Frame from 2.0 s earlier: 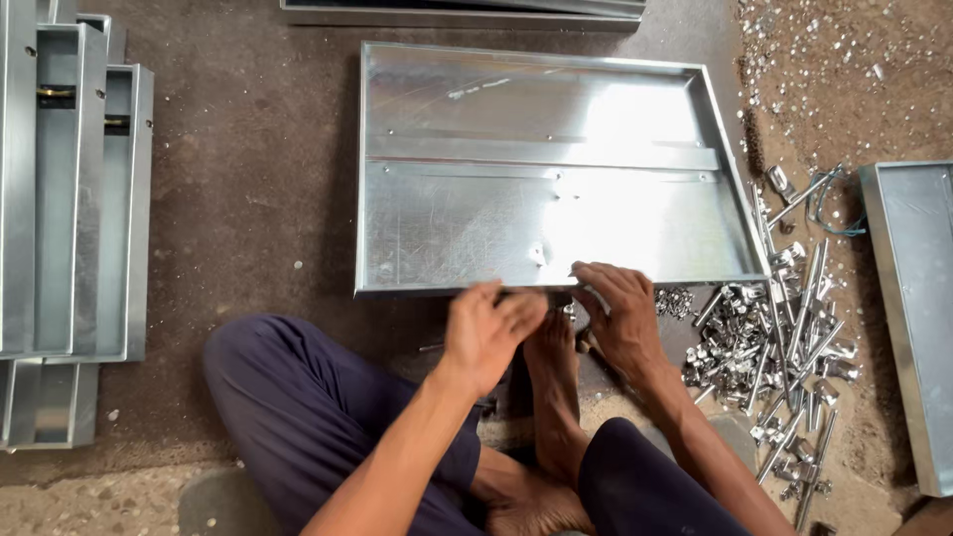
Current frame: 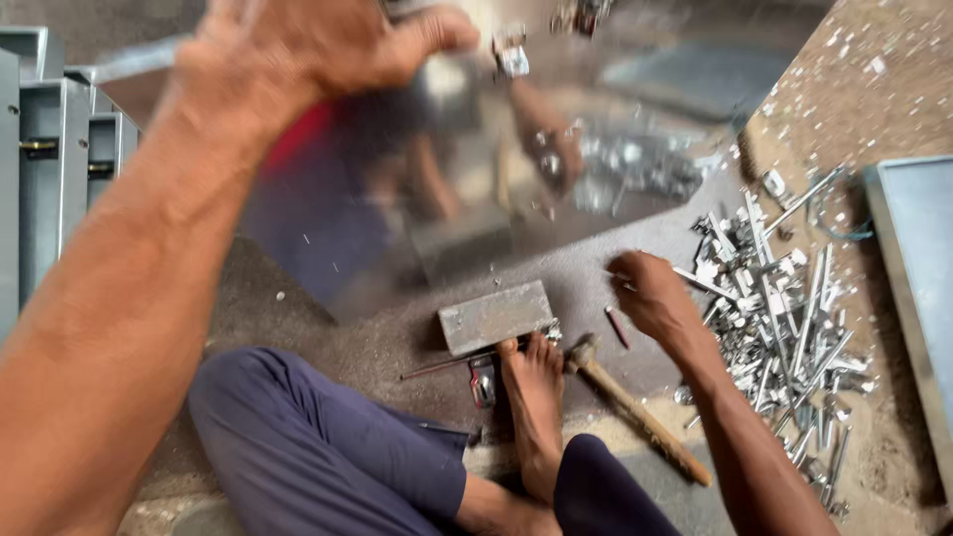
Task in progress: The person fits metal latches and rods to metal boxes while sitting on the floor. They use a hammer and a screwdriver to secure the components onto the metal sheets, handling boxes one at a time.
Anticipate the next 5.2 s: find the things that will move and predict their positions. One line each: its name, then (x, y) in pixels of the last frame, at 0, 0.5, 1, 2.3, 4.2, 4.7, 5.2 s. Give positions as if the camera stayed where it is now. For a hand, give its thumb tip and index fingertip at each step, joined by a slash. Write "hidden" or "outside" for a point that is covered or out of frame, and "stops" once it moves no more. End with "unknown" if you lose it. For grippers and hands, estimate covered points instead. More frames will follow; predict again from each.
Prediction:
shiny sheet-metal box lid: hidden hidden hidden (508, 144) hidden (513, 138) (531, 128)
dark-handled screwdriver: (454, 432) (454, 432) (463, 431) (591, 153) (581, 360) (621, 331) (667, 296)
right hand: (603, 276)/(598, 272) (573, 357)/(575, 353) (478, 383)/(494, 348) (656, 152)/(641, 126) (592, 318)/(593, 327) (542, 271)/(521, 257) (537, 265)/(509, 273)

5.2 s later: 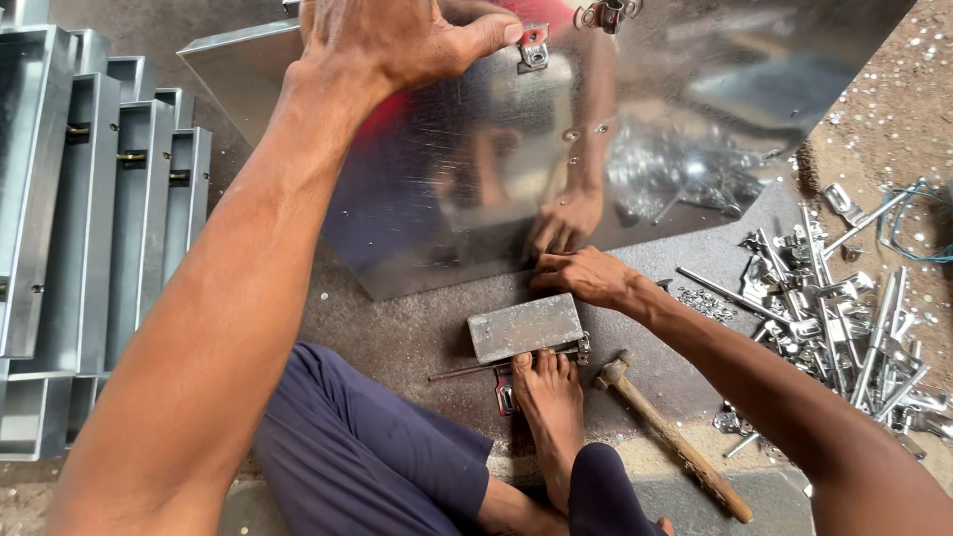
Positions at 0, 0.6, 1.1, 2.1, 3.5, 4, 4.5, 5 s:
shiny sheet-metal box lid: (536, 134) (535, 165) (577, 146) (575, 207) (582, 170) (601, 180) (599, 165) (585, 165)
wooden-handled hammer: (670, 435) (670, 435) (670, 435) (670, 435) (679, 416) (630, 372) (642, 377) (642, 377)
left hand: (510, 33)/(465, 11) (552, 98)/(463, 100) (578, 147)/(521, 159) (454, 303)/(416, 276) (453, 248)/(422, 244) (464, 231)/(439, 221) (457, 237)/(433, 229) (455, 241)/(430, 236)
right hand: (563, 273)/(534, 279) (568, 118)/(576, 103) (622, 173)/(627, 166) (607, 302)/(613, 311) (692, 447)/(706, 440) (671, 358)/(679, 357) (664, 301)/(665, 305) (666, 297)/(661, 299)

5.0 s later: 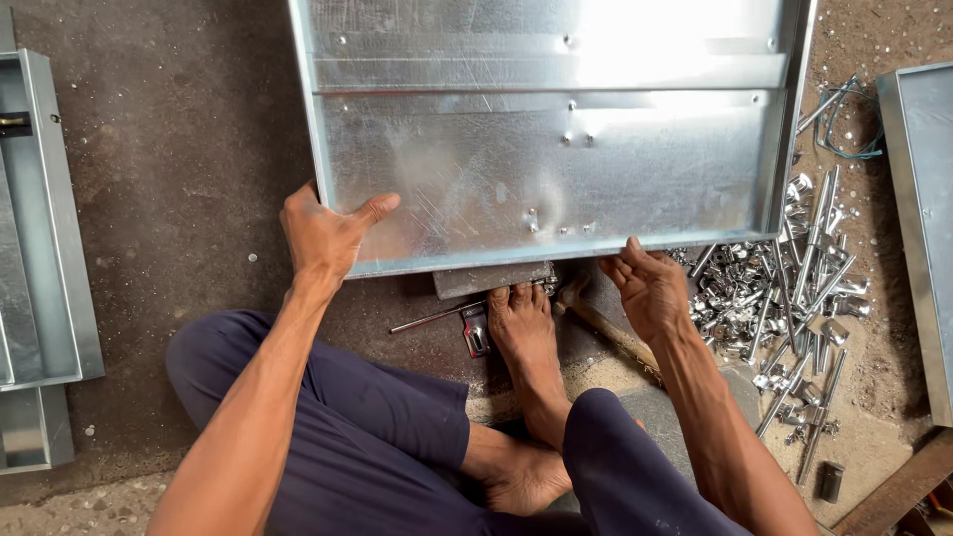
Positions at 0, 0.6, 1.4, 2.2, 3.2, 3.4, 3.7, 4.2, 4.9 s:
shiny sheet-metal box lid: (548, 97) (545, 96) (556, 105) (550, 90) (566, 105) (766, 0) (387, 151) (489, 141) (509, 136)
wooden-handled hammer: (610, 335) (609, 332) (580, 286) (642, 292) (620, 336) (661, 372) stops
left hand: (397, 202)/(365, 193) (393, 206)/(361, 200) (397, 202)/(359, 200) (399, 200)/(362, 196) (425, 257)/(461, 229) (282, 155)/(333, 71) outside/(44, 242) (418, 330)/(422, 305) (514, 303)/(527, 284)
right hand: (632, 245)/(626, 245) (625, 359)/(645, 343) (614, 341)/(614, 363) (643, 351)/(639, 363) (643, 361)/(657, 342) (596, 319)/(603, 292) (588, 304)/(550, 302) (785, 196)/(739, 208) (802, 138)/(780, 160)

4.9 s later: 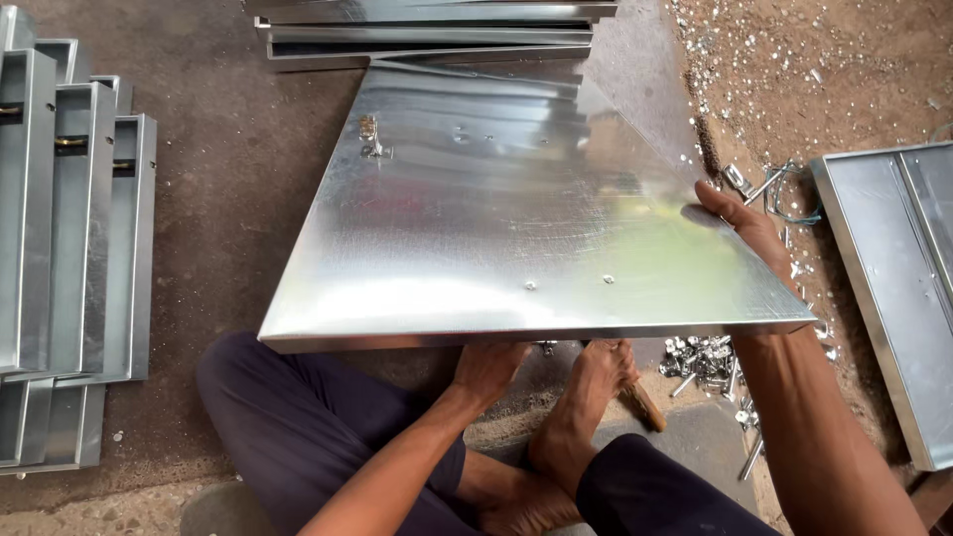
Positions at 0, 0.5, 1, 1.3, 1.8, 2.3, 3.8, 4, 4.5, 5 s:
shiny sheet-metal box lid: (506, 208) (511, 217) (529, 204) (538, 232) (506, 226) stops
sliding latch rod with hasp: (546, 347) (485, 347) (424, 348) (348, 264) (495, 255) (511, 215) (433, 210) (425, 206) stops
left hand: (514, 352)/(525, 334) (549, 359)/(547, 349) (478, 358)/(500, 336) (341, 277)/(347, 270) (553, 260)/(569, 247) (575, 223)/(588, 231) (474, 212)/(473, 204) stops
right hand: (708, 192)/(697, 207) (710, 189)/(695, 197) (737, 177)/(717, 188) (698, 237)/(692, 247) (672, 293)/(676, 274) (674, 300)/(676, 306) (506, 175)/(506, 178) (482, 181)/(485, 186) (476, 188)/(478, 195) (661, 256)/(664, 274)

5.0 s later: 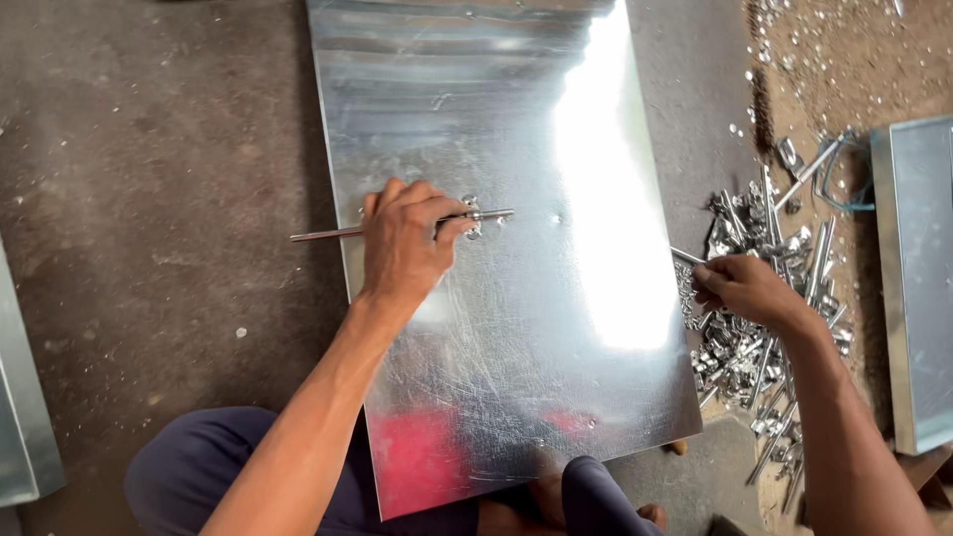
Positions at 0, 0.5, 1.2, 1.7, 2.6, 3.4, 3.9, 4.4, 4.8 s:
shiny sheet-metal box lid: (499, 223) (499, 223) (499, 223) (499, 223) (499, 223) (499, 223) (499, 223) (512, 235) (503, 262)
sliding latch rod with hasp: (402, 225) (407, 226) (414, 230) (402, 228) (409, 229) (414, 228) (415, 225) (409, 230) (436, 208)
left hand: (471, 223)/(464, 214) (479, 227)/(470, 214) (525, 284)/(528, 283) (481, 237)/(479, 224) (472, 230)/(466, 214) (471, 228)/(476, 217) (470, 232)/(478, 217) (386, 281)/(351, 240) (433, 406)/(401, 249)
right hand: (698, 268)/(694, 285) (698, 306)/(692, 300) (548, 294)/(538, 277) (526, 234)/(518, 227) (485, 194)/(490, 182) (497, 224)/(513, 203) (491, 227)/(516, 191) (488, 233)/(486, 206) (527, 232)/(511, 199)

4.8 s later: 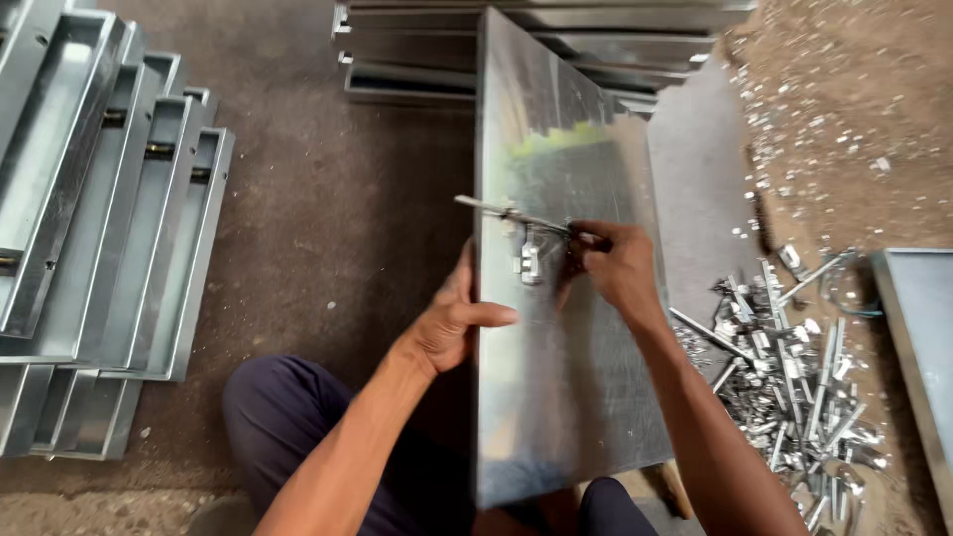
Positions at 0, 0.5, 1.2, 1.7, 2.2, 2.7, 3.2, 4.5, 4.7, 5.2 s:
shiny sheet-metal box lid: (566, 268) outside (537, 240) (531, 211) (535, 168) (517, 205) (517, 212) (528, 202) (527, 199) (531, 214)
wooden-handled hammer: (675, 488) (675, 488) (675, 488) (675, 488) (675, 488) (636, 383) (666, 389) (616, 269) (636, 259) (690, 266)
sliding latch rod with hasp: (524, 220) (544, 284) (577, 390) (578, 353) (563, 292) (543, 366) (553, 377) (556, 363) stops
rectangular steel anvil block: hidden (550, 418) (554, 393) (555, 379) hidden hidden hidden hidden hidden hidden
left hand: (513, 323)/(501, 232) (853, 520)/outside (488, 368)/(499, 354) (497, 260)/(516, 250) (496, 209)/(527, 201) (485, 278)/(510, 273) (485, 279)/(509, 275) (482, 264)/(506, 263) stops
right hand: (586, 249)/(577, 226) outside (558, 341)/(553, 312) (554, 344)/(572, 314) (543, 319)/(580, 291) (650, 429)/(674, 416) (684, 465)/(681, 454) (638, 338)/(636, 372) (634, 337)/(633, 372) (677, 345)/(661, 376)

